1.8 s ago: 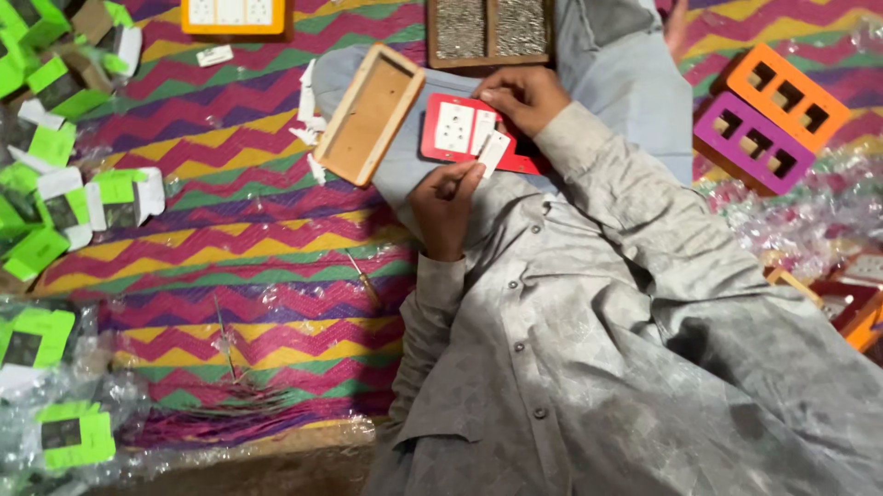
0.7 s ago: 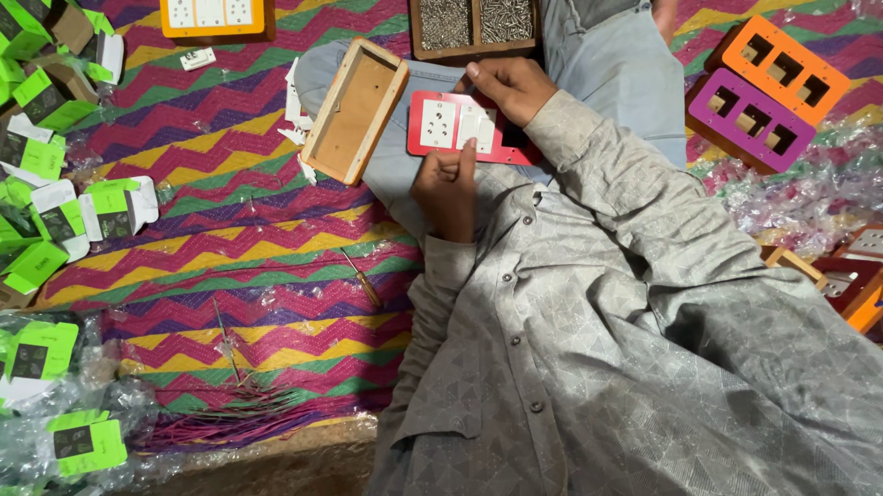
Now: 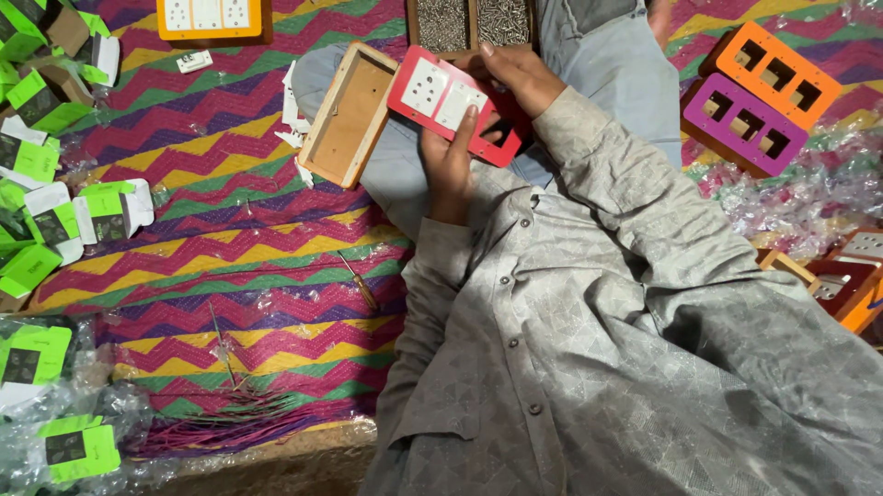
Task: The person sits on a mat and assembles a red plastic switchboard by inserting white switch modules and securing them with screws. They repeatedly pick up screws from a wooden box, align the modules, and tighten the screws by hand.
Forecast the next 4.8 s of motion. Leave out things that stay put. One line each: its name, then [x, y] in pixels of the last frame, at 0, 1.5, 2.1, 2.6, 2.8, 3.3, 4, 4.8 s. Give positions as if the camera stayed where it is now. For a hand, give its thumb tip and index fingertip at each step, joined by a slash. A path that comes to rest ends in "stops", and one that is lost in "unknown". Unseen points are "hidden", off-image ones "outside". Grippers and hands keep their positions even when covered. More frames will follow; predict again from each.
left hand: [472, 111]/[462, 91] [478, 126]/[471, 108] [479, 125]/[470, 106] [481, 126]/[475, 109] [481, 126]/[476, 106] stops
right hand: [489, 48]/[461, 68] outside [511, 105]/[511, 82] [501, 109]/[504, 90] [500, 107]/[508, 98] [511, 102]/[517, 105] [492, 115]/[497, 87] [496, 108]/[499, 93]

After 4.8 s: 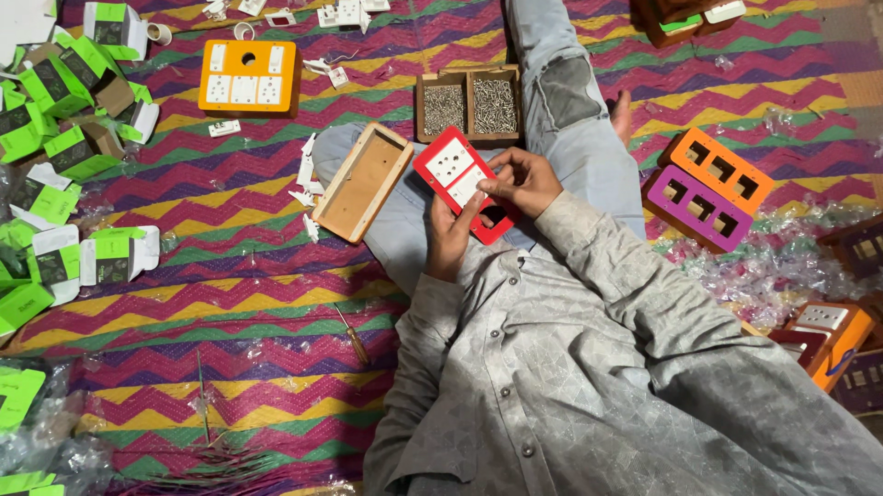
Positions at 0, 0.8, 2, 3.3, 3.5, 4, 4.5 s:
red switchboard plate: [464, 185] [454, 182] [459, 183] [487, 173] [486, 186] [488, 233] [439, 179]
white switch module: [472, 190] [462, 188] [465, 188] [503, 178] [497, 187] [486, 232] [441, 181]
left hand: [477, 194]/[469, 176] [466, 189]/[460, 174] [468, 193]/[459, 175] [491, 225]/[467, 211] [495, 235]/[476, 197] [486, 258]/[484, 208] [416, 198]/[443, 174]
right hand: [487, 184]/[489, 171] [484, 183]/[484, 182] [488, 188]/[490, 178] [516, 153]/[520, 167] [525, 144]/[519, 160] [494, 173]/[485, 194] [442, 120]/[439, 111]

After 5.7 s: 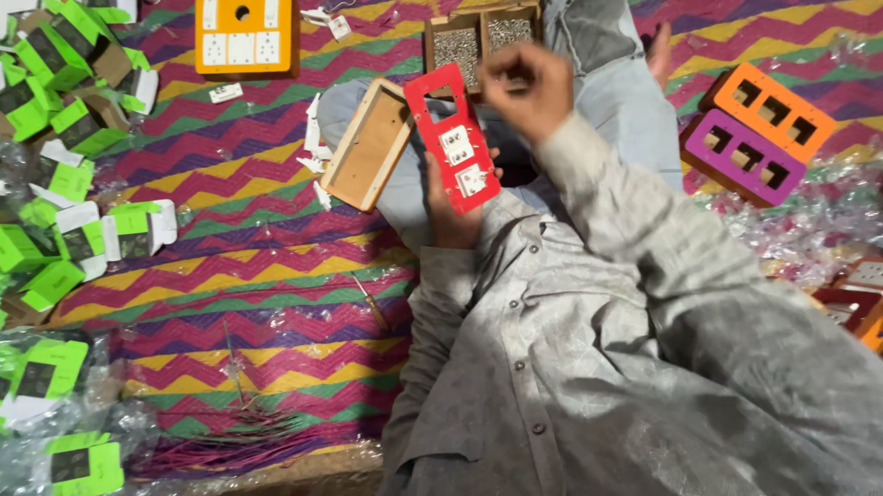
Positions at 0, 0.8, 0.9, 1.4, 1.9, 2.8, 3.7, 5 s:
red switchboard plate: [453, 138] [451, 136] [451, 137] [454, 136] [442, 137] [443, 140] [471, 125] [479, 163]
white switch module: [454, 138] [453, 137] [453, 138] [455, 139] [443, 137] [445, 141] [469, 123] [480, 161]
left hand: [424, 155]/[462, 130] [422, 153]/[457, 128] [422, 153]/[456, 129] [424, 154]/[457, 129] [409, 159]/[450, 130] [409, 157]/[448, 131] [421, 175]/[449, 126] [478, 160]/[476, 143]
right hand: [484, 77]/[487, 71] [477, 136]/[472, 123] [477, 135]/[473, 122] [471, 137]/[476, 121] [476, 147]/[468, 126] [473, 156]/[470, 134] [487, 120]/[477, 102] [509, 53]/[508, 53]

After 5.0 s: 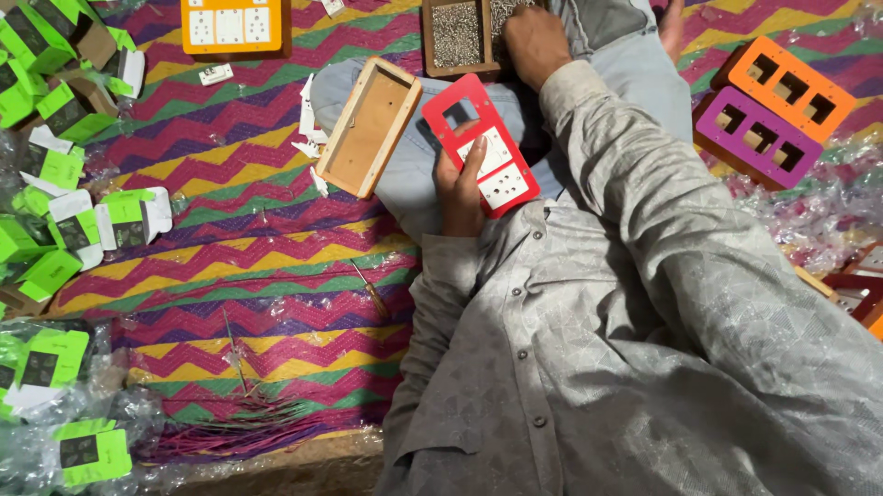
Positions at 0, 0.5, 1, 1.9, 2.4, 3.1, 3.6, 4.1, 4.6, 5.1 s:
red switchboard plate: [480, 146] [481, 145] [480, 143] [498, 137] [476, 139] [501, 122] [517, 146] [448, 118] [445, 131] [446, 128]
white switch module: [481, 143] [482, 142] [482, 144] [499, 136] [481, 137] [491, 118] [504, 147] [451, 125] [452, 144] [457, 142]
left hand: [479, 142]/[477, 125] [478, 137]/[478, 120] [477, 138]/[474, 121] [500, 135]/[496, 118] [470, 137]/[459, 115] [526, 158]/[484, 115] [542, 174]/[504, 122] [459, 156]/[449, 136] [430, 162]/[438, 124] [423, 152]/[447, 113]
right hand: [511, 28]/[511, 28] [493, 17]/[497, 9] [504, 141]/[501, 129] [525, 131]/[529, 125] [504, 165]/[507, 155] [528, 99]/[535, 117] [552, 110]/[543, 119] [463, 21]/[454, 24] [454, 47]/[463, 44] [477, 1]/outside

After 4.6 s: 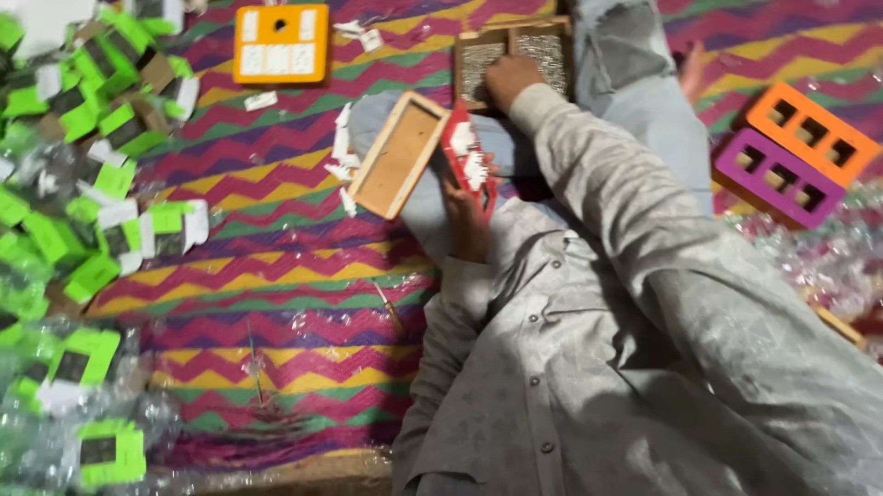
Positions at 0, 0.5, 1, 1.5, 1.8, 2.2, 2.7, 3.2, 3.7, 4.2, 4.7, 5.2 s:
red switchboard plate: [469, 160] [469, 157] [484, 149] [478, 150] stops
white switch module: [475, 172] [479, 171] [490, 159] [483, 160] stops
left hand: [453, 189]/[462, 153] [446, 179]/[471, 144] [453, 156]/[491, 124] [444, 157]/[474, 126] [443, 158]/[474, 127] [444, 157]/[475, 129] [445, 157]/[477, 130] [442, 157]/[470, 128] stops
right hand: [481, 83]/[490, 80] [505, 43]/[511, 37] [523, 149]/[518, 136] [510, 156]/[504, 147] [508, 156]/[503, 148] [508, 160]/[507, 149] [506, 164]/[508, 149] [507, 160]/[501, 149] [505, 181]/[511, 167] [506, 185]/[509, 153] stops

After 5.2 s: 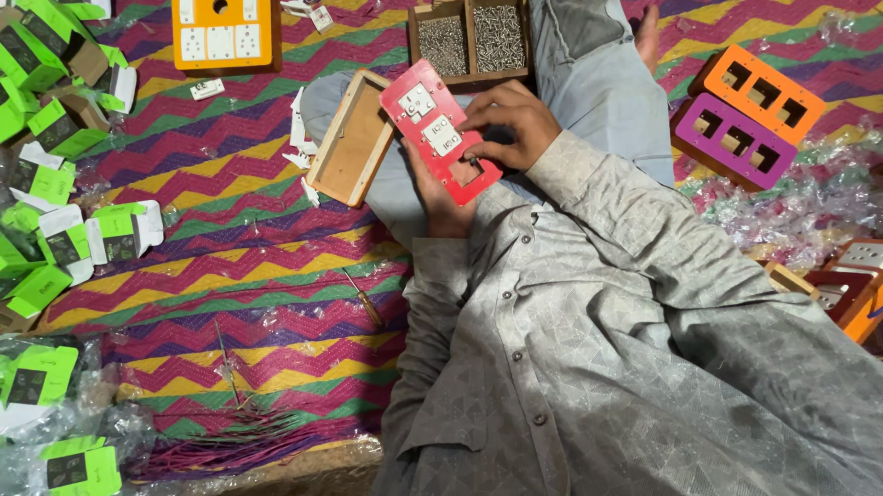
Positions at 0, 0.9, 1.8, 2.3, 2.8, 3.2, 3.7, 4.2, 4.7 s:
red switchboard plate: [440, 131] [544, 54] [541, 58] [540, 65] [543, 62] [526, 74] [502, 82] [492, 100] [512, 96]
white switch module: [446, 141] [543, 55] [539, 60] [536, 67] [540, 66] [527, 75] [508, 82] [503, 102] [520, 96]
white socket module: hidden hidden [279, 132] [279, 132] [269, 141] [271, 141] [273, 140] [257, 131] [307, 111]
left hand: [403, 142]/[436, 106] [487, 223]/[500, 206] [344, 136]/[338, 126] [305, 138]/[277, 116] [314, 132]/[298, 99] [300, 128]/[299, 117] [315, 146]/[292, 126] [260, 118]/[233, 122] [288, 120]/[303, 85]
right hand: [471, 159]/[469, 128] [578, 50]/[547, 40] [579, 39]/[545, 41] [573, 46]/[549, 45] [577, 43]/[554, 43] [568, 51]/[532, 56] [574, 44]/[497, 67] [579, 56]/[493, 87] [593, 49]/[508, 84]

